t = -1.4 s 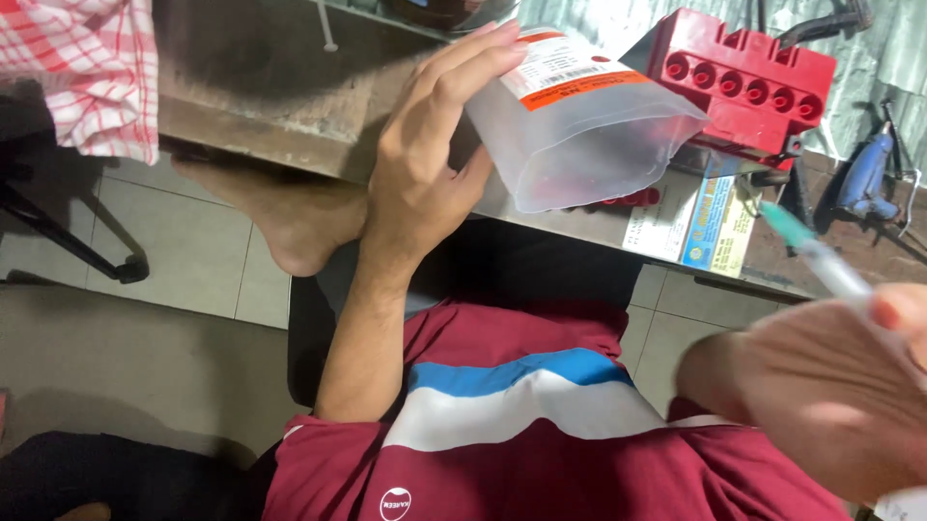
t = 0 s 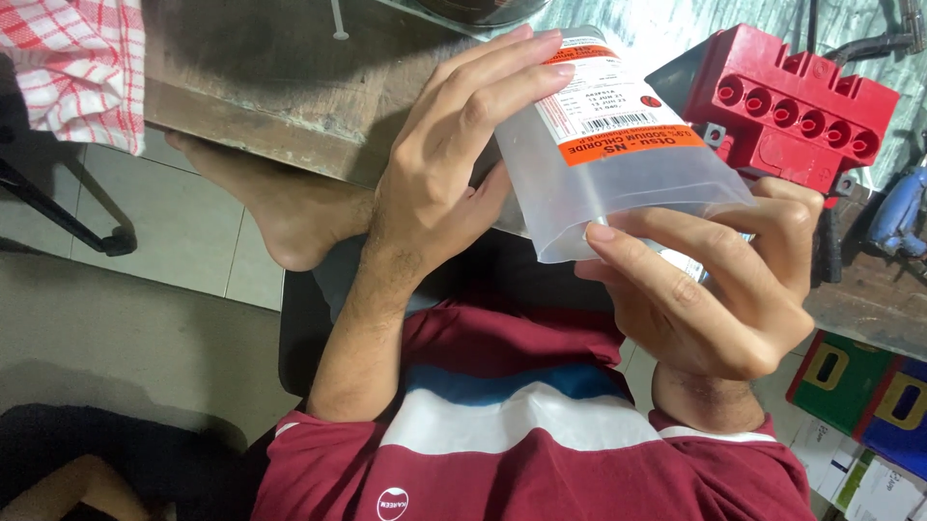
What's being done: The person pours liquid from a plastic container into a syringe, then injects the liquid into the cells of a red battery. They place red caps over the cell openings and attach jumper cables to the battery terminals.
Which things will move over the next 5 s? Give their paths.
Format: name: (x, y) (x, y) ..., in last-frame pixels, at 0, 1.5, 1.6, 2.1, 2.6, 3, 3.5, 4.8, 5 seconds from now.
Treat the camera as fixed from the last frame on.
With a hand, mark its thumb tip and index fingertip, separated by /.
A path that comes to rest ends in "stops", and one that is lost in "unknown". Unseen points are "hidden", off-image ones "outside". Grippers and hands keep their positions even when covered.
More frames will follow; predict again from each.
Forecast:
translucent cut-open saline bottle: (608, 148) (606, 135) (603, 133) (600, 122) (608, 122) stops
syringe with green needle hub: (598, 217) (593, 228) (591, 229) (590, 227) (602, 222) (601, 220) (602, 222) (602, 236) (603, 243)
left hand: (524, 131)/(556, 75) (586, 276)/(564, 246) (603, 268)/(575, 234) (613, 248)/(585, 211) (606, 235)/(602, 213) (603, 235)/(599, 216) (605, 241)/(601, 227) (624, 341)/(611, 314) (626, 330)/(617, 344)
right hand: (592, 259)/(595, 235) (596, 217)/(598, 212) (599, 224)/(598, 212) (606, 226)/(615, 204) (616, 218)/(606, 202) (612, 219)/(606, 203) (616, 213)/(611, 216) (605, 197)/(613, 217) (610, 201)/(612, 214)

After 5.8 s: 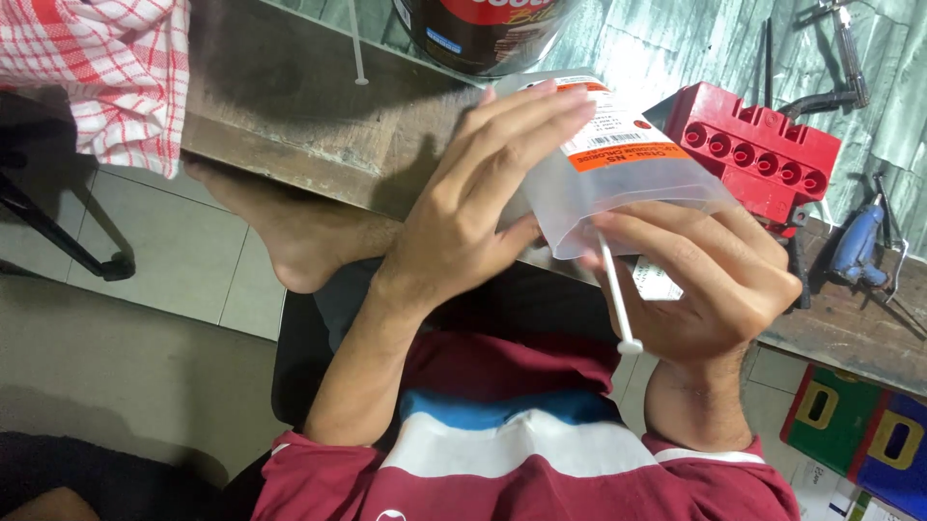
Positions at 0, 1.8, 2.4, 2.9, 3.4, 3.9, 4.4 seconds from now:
translucent cut-open saline bottle: (608, 166) (558, 50) (545, 46) (550, 44) stops
syringe with green needle hub: (605, 260) hidden outside outside outside outside outside
left hand: (565, 197)/(578, 118) (574, 158)/(525, 57) (560, 163)/(509, 69) (566, 162)/(515, 65) stops

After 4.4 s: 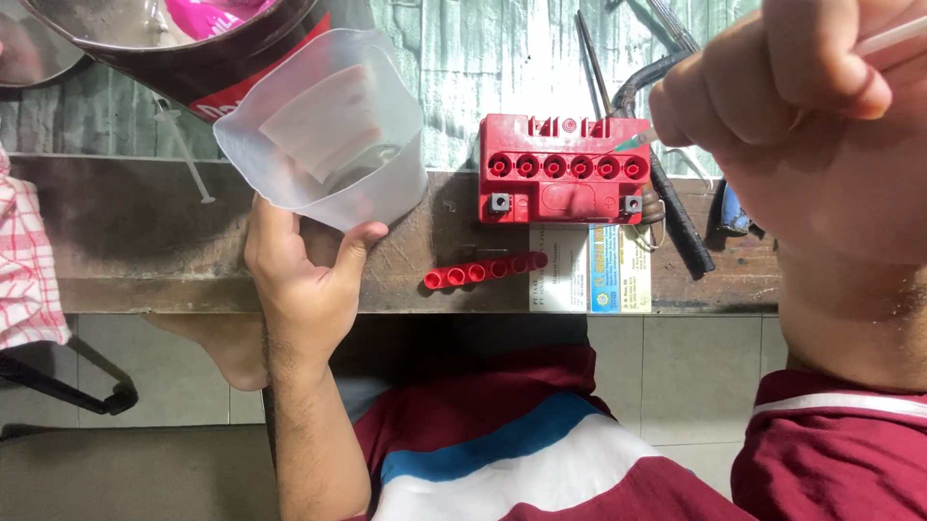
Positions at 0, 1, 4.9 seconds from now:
syringe with green needle hub: (649, 136) (620, 143) (477, 178)
left hand: (383, 224)/(303, 155) (383, 223)/(308, 156) (363, 258)/(191, 219)
right hand: (831, 54)/(843, 103) (848, 25)/(813, 99) (728, 34)/(674, 74)

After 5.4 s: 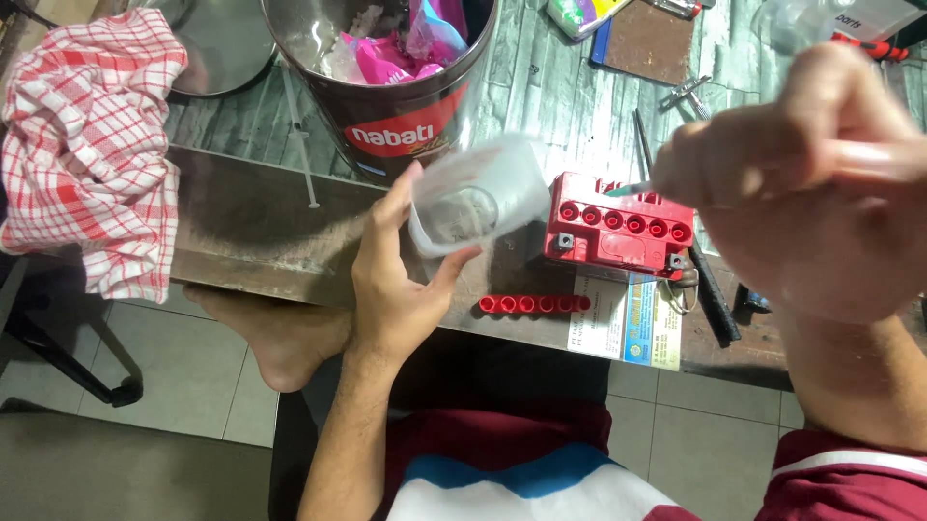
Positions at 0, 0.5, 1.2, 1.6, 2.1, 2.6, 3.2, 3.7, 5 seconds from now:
translucent cut-open saline bottle: (478, 195) (493, 243) (490, 235) (445, 195) (387, 178) stops
syringe with green needle hub: (645, 188) (695, 312) (563, 243) (598, 156) (633, 69) (560, 163) stops
red six-plug cap strip: (535, 304) (535, 304) (535, 304) (535, 304) (535, 304) (539, 303) (650, 231) (685, 170) (728, 159)
left hand: (473, 244)/(408, 173) (451, 246)/(428, 201) (439, 255)/(423, 196) (448, 250)/(382, 191) (454, 323)/(417, 330) (490, 302)/(487, 293) (612, 204)/(622, 196) (650, 256)/(607, 108) (616, 247)/(593, 161)
right hand: (834, 157)/(809, 172) (823, 410)/(822, 439) (625, 309)/(625, 297) unknown

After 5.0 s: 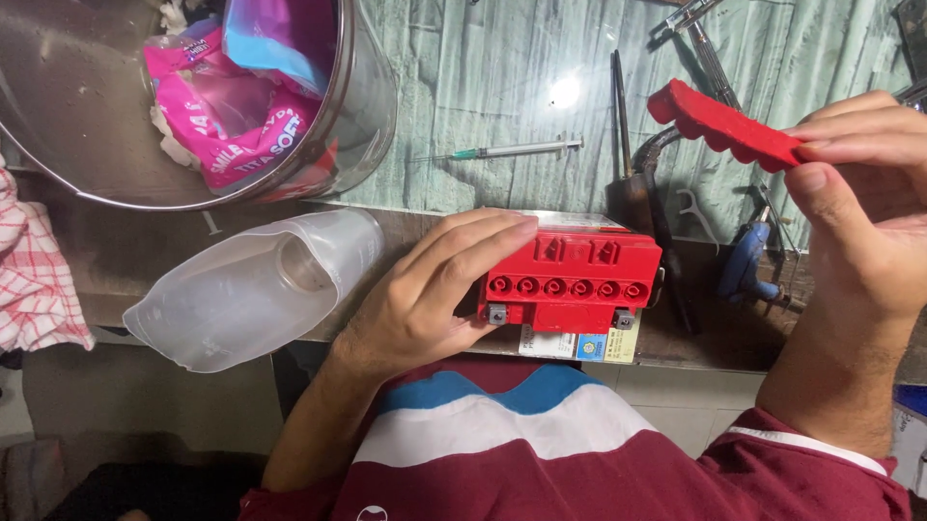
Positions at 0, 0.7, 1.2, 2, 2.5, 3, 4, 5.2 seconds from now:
red six-plug cap strip: (727, 127) (688, 191) (574, 271) (568, 271) (554, 272) (575, 278) (577, 280) (582, 266)
left hand: (551, 320)/(523, 227) (543, 303)/(508, 194) (504, 282)/(530, 199) (510, 273)/(533, 222) (518, 282)/(530, 219) (548, 288)/(571, 272) (503, 282)/(520, 278) (522, 277)/(557, 289)
right hand: (802, 165)/(813, 155) (744, 207)/(756, 194) (622, 291)/(638, 277) (596, 273)/(614, 271) (567, 282)/(584, 270) (580, 281)/(594, 272) (561, 285)/(577, 289) (590, 259)/(622, 270)

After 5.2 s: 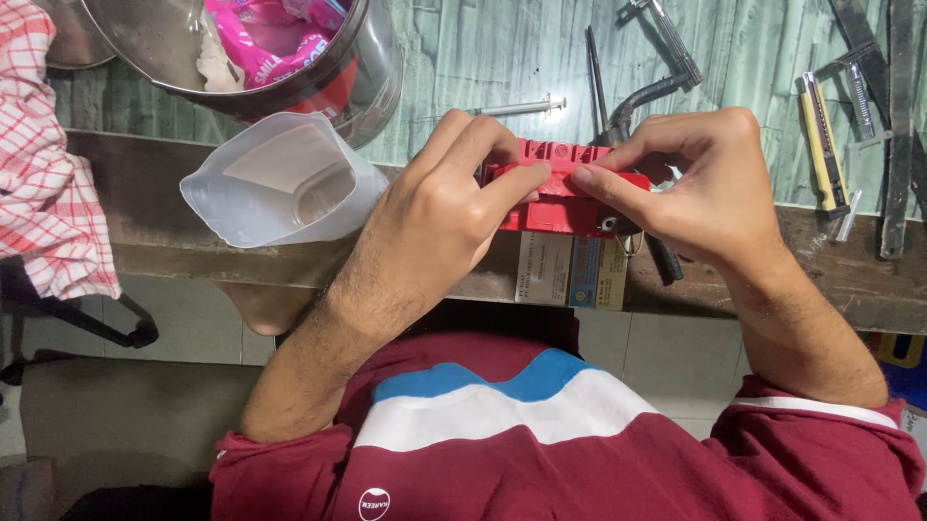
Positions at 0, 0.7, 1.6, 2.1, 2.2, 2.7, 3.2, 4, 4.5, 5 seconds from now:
left hand: (510, 166)/(540, 170) (545, 179)/(538, 169) (539, 181)/(512, 180) (516, 176)/(459, 180) (516, 170)/(486, 180) (555, 172)/(515, 169) (552, 192)/(504, 174) (491, 171)/(518, 164) (539, 176)/(505, 172) (508, 165)/(542, 175)
right hand: (571, 170)/(599, 180) (561, 180)/(605, 189) (571, 185)/(609, 186) (608, 193)/(605, 174) (604, 201)/(604, 176) (604, 180)/(610, 179) (600, 184)/(612, 181) (593, 179)/(603, 174) stops

